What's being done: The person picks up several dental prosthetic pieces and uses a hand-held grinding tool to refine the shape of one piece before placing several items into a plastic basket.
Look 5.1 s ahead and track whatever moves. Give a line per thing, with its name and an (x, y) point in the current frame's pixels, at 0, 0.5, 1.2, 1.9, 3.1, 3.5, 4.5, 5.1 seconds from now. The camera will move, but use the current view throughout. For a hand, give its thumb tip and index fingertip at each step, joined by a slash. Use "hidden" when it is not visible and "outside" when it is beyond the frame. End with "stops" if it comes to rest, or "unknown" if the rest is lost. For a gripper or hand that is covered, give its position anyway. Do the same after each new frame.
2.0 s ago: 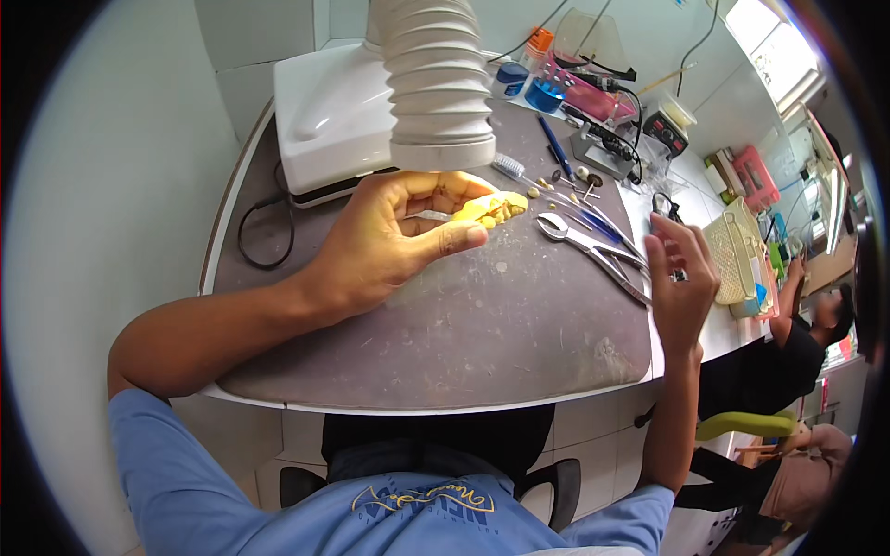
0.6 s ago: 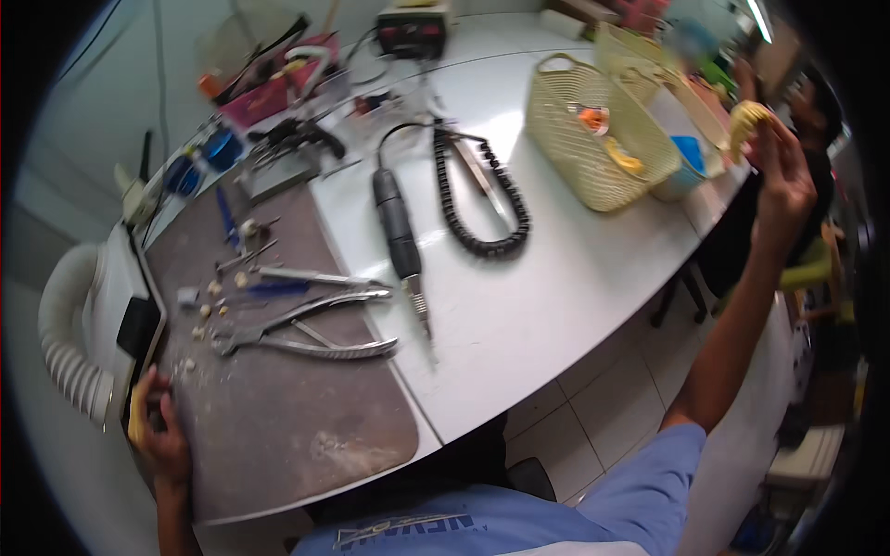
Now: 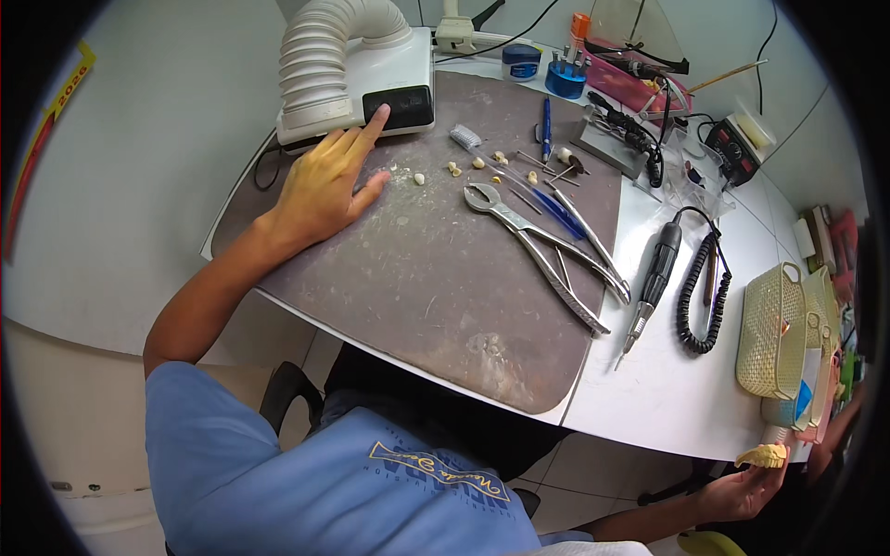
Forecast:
yellow dental cast: (762, 456) (727, 488) (730, 460) (761, 464) (800, 492) hidden (828, 419) hidden
pale green basket with blue bag and papers: (802, 368) (802, 368) (802, 368) (802, 368) (797, 399) (800, 396) (802, 391) (793, 385)
left hand: (377, 176)/(385, 104) (380, 173)/(398, 104) (350, 161)/(372, 110) (695, 463)/(717, 416) (748, 439)/(766, 442) (756, 435)/(773, 437) (760, 433)/(792, 414) (573, 481)/(545, 467)
right hand: (773, 475)/(784, 455) (737, 504)/(751, 483) (737, 464)/(754, 451) (760, 469)/(768, 467) unknown

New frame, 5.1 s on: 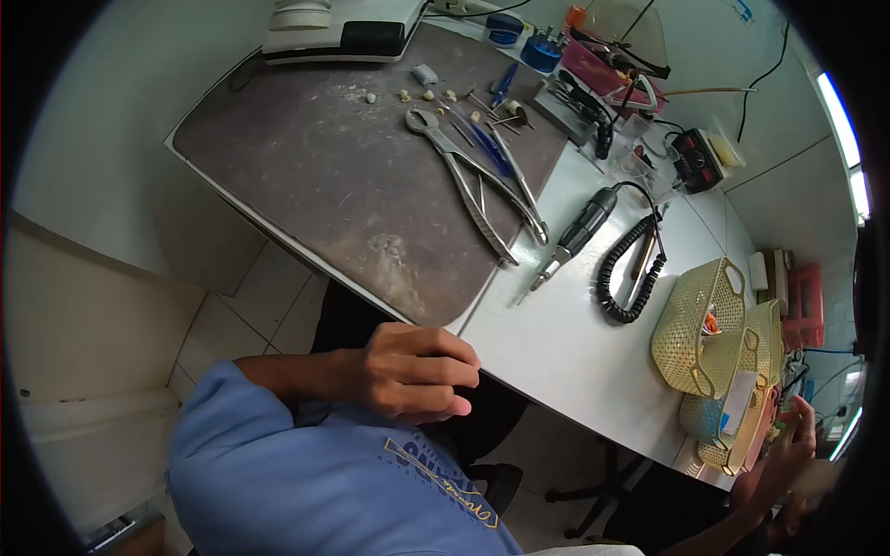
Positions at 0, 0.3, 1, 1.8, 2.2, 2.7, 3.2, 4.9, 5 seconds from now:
black and silver grinding handpiece: (580, 232) (580, 232) (665, 308) (590, 68) (521, 135) (541, 189) (522, 201) (569, 209) (569, 209)
thin metal bur: (523, 297) (523, 297) (794, 390) hidden hidden hidden hidden (413, 80) (413, 80)
left hand: (471, 417)/(443, 396) (345, 276)/(348, 269) (441, 279)/(498, 216) (552, 62)/(558, 38) (471, 92)/(474, 83) (407, 84)/(419, 72) (416, 87)/(426, 78) (379, 129)/(405, 117) (373, 127)/(402, 116)
right hand: (793, 411)/(794, 402) (653, 269)/(633, 224) (652, 311)/(693, 266) (580, 79)/(586, 43) (509, 143)/(501, 103) (522, 178)/(531, 168) (500, 204)/(501, 178) (689, 183)/(696, 190) (678, 193)/(685, 195)

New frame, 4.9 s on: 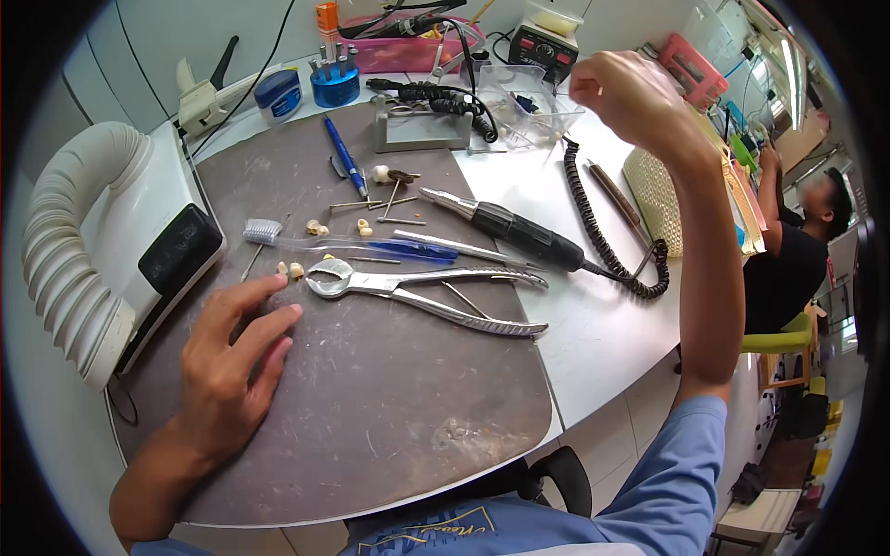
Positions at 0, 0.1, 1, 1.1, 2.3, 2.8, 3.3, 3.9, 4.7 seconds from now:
right hand: (572, 92)/(580, 91) (559, 103)/(564, 98) (558, 111)/(545, 103) (560, 111)/(545, 104) (540, 99)/(540, 99) (555, 80)/(565, 78) (569, 113)/(578, 118) (542, 127)/(537, 113) (544, 113)/(541, 97)

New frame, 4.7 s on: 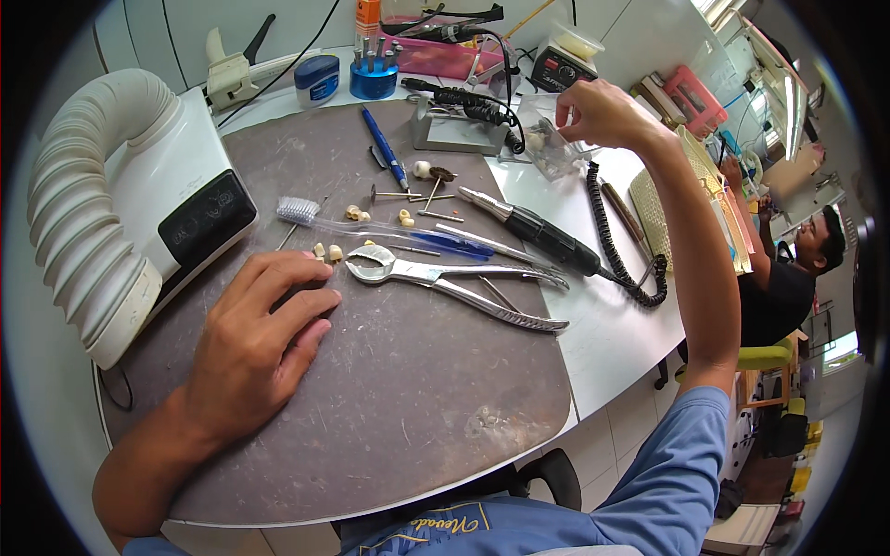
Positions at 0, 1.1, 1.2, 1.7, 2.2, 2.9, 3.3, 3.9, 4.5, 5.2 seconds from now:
black and silver grinding handpiece: (541, 234) (541, 234) (541, 234) (541, 234) (541, 234) (541, 234) (541, 234) (541, 232) (549, 177) (464, 307)
thin metal bur with reddish tip: (441, 217) (441, 217) (441, 217) (441, 217) (441, 217) (441, 217) (441, 217) (441, 217) (392, 255) (328, 309)
small yellowish tooth piece: hidden hidden hidden hidden (424, 265) (406, 300) hidden hidden (378, 335) (378, 335)
left hand: (317, 329)/(329, 303) (308, 322)/(320, 299) (308, 322)/(320, 299) (301, 313)/(324, 287) (374, 298)/(375, 271) (395, 319)/(390, 297) (387, 313)/(384, 293) (381, 340)/(394, 320) (424, 167)/(430, 155) (303, 316)/(313, 304)
right hand: (568, 132)/(566, 117) (561, 121)/(559, 124) (558, 123)/(560, 123) (574, 84)/(571, 77) (425, 276)/(409, 255) (409, 314)/(409, 294) (426, 298)/(405, 291) (515, 221)/(526, 202) (507, 176)/(545, 173) (451, 303)/(445, 267)

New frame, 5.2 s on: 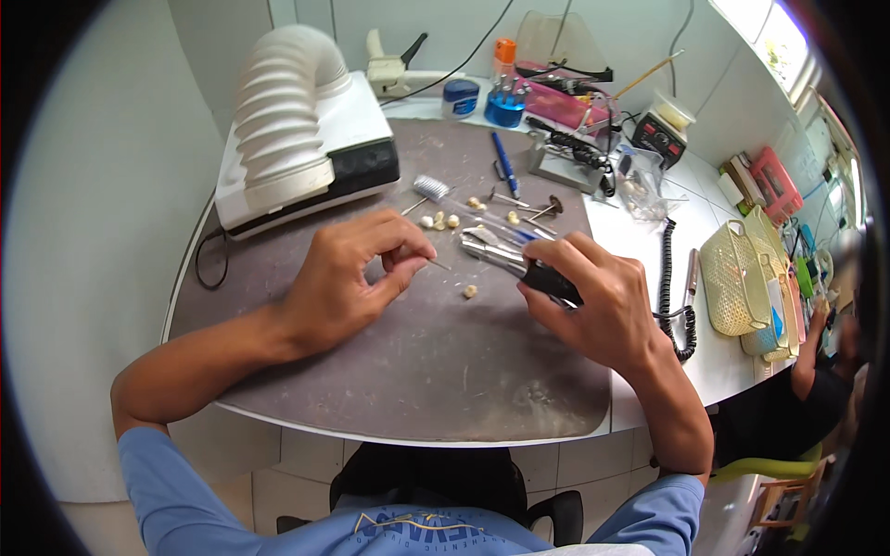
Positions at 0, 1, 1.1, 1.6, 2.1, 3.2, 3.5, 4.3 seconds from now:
black and silver grinding handpiece: (545, 278) (518, 306) (521, 307) (508, 319) (548, 289) (596, 251) stops
thin metal bur with reddish tip: (437, 263) (442, 284) (443, 283) (437, 307) (430, 258) hidden hidden hidden
small white tooth piece: (426, 221) (426, 221) (426, 221) (426, 221) (426, 221) (453, 233) (464, 252) hidden
left hand: (416, 260)/(428, 252) (408, 281)/(422, 270) (411, 286)/(421, 275) (429, 315)/(435, 298) (406, 269)/(411, 256) (449, 241)/(450, 206) (465, 264)/(462, 227) (448, 275)/(450, 262)
right hand: (533, 289)/(536, 255) (518, 316)/(507, 280) (519, 318)/(507, 280) (508, 328)/(495, 291) (543, 298)/(540, 268) (580, 252)/(594, 238) stops

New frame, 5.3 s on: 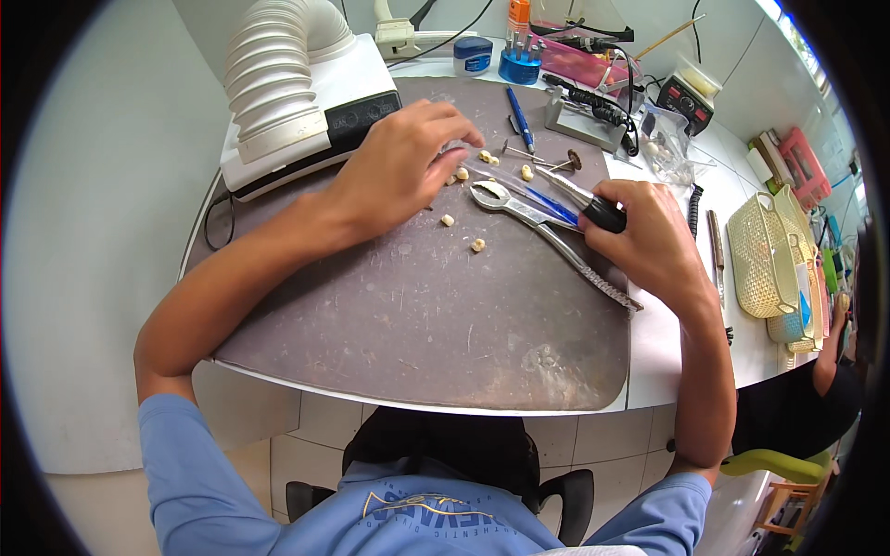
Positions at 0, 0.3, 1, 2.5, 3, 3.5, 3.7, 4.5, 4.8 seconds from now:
black and silver grinding handpiece: (602, 211) (608, 210) (619, 207) (612, 212) (612, 213) (611, 213) (614, 211) (620, 206) (638, 187)
small ivory tooth piece: (527, 172) (527, 172) (530, 174) (498, 196) (491, 192) (499, 209) (502, 203) (501, 197) (475, 210)
left hand: (464, 156)/(474, 142) (486, 164)/(495, 155) (520, 167)/(525, 159) (499, 208)/(511, 197) (501, 213)/(495, 200) (504, 232)/(496, 208) (500, 220)/(505, 203) (494, 209)/(505, 199) (463, 221)/(472, 205)
right hand: (590, 225)/(598, 212) (596, 219)/(607, 205) (605, 214)/(615, 201) (595, 215)/(609, 209) (595, 216)/(609, 210) (595, 215)/(610, 208) (597, 213)/(611, 204) (601, 210)/(619, 198) (620, 190)/(637, 185)

